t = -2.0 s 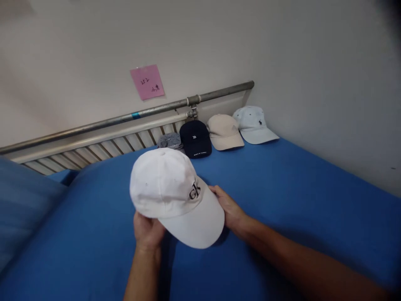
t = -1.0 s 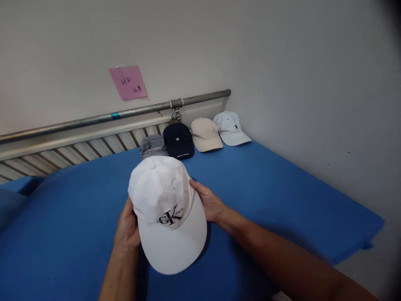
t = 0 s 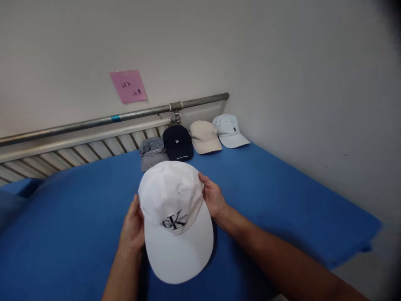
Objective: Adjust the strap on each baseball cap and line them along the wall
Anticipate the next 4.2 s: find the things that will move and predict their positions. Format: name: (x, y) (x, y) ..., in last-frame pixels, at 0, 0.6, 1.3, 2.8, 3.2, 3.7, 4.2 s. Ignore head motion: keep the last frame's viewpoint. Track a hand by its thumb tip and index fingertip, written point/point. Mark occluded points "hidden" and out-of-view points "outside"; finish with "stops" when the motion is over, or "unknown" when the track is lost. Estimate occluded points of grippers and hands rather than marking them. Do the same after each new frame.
white CK baseball cap: (175, 216) (193, 189) (118, 161) (180, 239) (179, 247) (176, 249) (182, 254)
left hand: (144, 196)/(151, 191) (169, 213)/(174, 201) (119, 193)/(115, 182) (157, 199)/(151, 202) (149, 193)/(154, 184) (167, 207)/(162, 199) (171, 209)/(163, 209)
right hand: (195, 174)/(186, 178) (213, 159)/(203, 157) (196, 173)/(190, 176) (189, 185)/(185, 184) (186, 196)/(181, 183) (179, 201)/(176, 183) (179, 205)/(178, 189)

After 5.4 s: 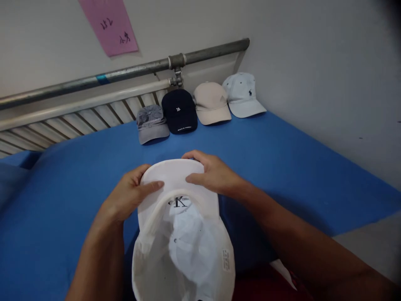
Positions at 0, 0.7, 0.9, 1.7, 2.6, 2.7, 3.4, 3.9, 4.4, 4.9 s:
white CK baseball cap: (182, 230) (181, 230) (182, 227) (76, 126) (118, 128) (116, 131) (118, 131) (117, 130) (115, 128) (117, 132)
left hand: (166, 180)/(162, 173) (167, 174)/(163, 176) (144, 170)/(149, 160) (91, 155)/(96, 149) (108, 143)/(108, 141) (106, 144)/(105, 142) (127, 148)/(111, 142) (127, 147)/(111, 143) (111, 146)/(105, 147) (130, 161)/(127, 157)
right hand: (189, 177)/(181, 162) (182, 176)/(181, 165) (187, 170)/(186, 164) (191, 151)/(189, 156) (177, 163)/(181, 172) (178, 165)/(182, 172) (180, 171)/(183, 176) (178, 173)/(183, 179) (177, 167)/(177, 170) (178, 168)/(177, 171)

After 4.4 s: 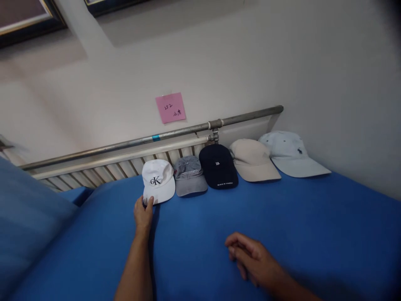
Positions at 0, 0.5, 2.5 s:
left hand: (150, 196)/(144, 195) (167, 219)/(164, 213) unknown
right hand: (228, 246)/(226, 249) (230, 249)/(227, 252) (250, 293)/(240, 292)

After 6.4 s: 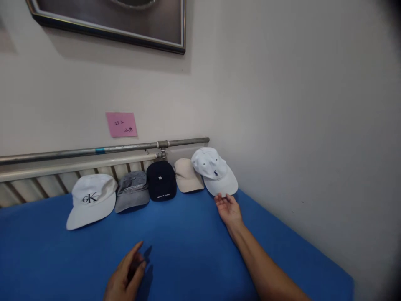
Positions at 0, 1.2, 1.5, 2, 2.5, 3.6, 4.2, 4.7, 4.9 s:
pale blue polo baseball cap: (214, 171) (130, 262) (128, 261) (151, 246) (150, 239) (167, 244) (163, 260) (167, 255) (168, 256)
left hand: (145, 257)/(141, 243) (93, 245)/(102, 241) unknown
right hand: (224, 193)/(227, 194) (173, 276)/(160, 283) (177, 266)/(166, 272) (188, 236)/(186, 225) (182, 230)/(173, 231) (179, 267)/(176, 276) (181, 255)/(172, 250) (173, 272)/(165, 272) (174, 276)/(167, 281)

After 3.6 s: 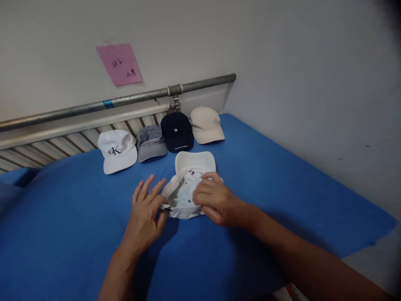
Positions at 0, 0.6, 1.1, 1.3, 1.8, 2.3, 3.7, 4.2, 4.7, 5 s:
pale blue polo baseball cap: (190, 185) (187, 197) (191, 194) (191, 194) (192, 194) (188, 199) (170, 212) outside outside outside
left hand: (165, 210)/(171, 207) (186, 213)/(189, 205) (190, 216)/(195, 205) (190, 218)/(196, 206) (188, 221)/(194, 205) (187, 214)/(193, 208) (123, 246)/(128, 238) outside outside (90, 224)/(92, 222)
right hand: (203, 202)/(200, 209) (205, 194)/(196, 190) (197, 206)/(190, 205) (198, 209)/(192, 211) (195, 214)/(185, 213) (205, 196)/(189, 194) (233, 157)/(235, 158) unknown

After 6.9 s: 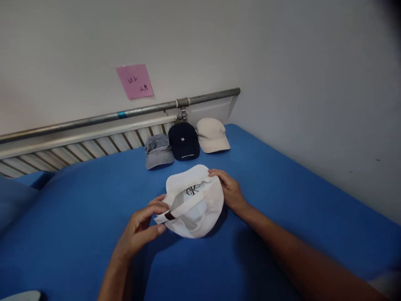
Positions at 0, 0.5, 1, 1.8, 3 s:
white CK baseball cap: (193, 201) (201, 198) (201, 198) (200, 204) outside
left hand: (165, 225)/(171, 218) (184, 213)/(188, 211) (190, 220)/(197, 215) (182, 218)/(189, 213) outside
right hand: (212, 179)/(207, 176) (195, 219)/(187, 213) (200, 212)/(192, 208) (204, 198)/(205, 204) (219, 183)/(216, 187)

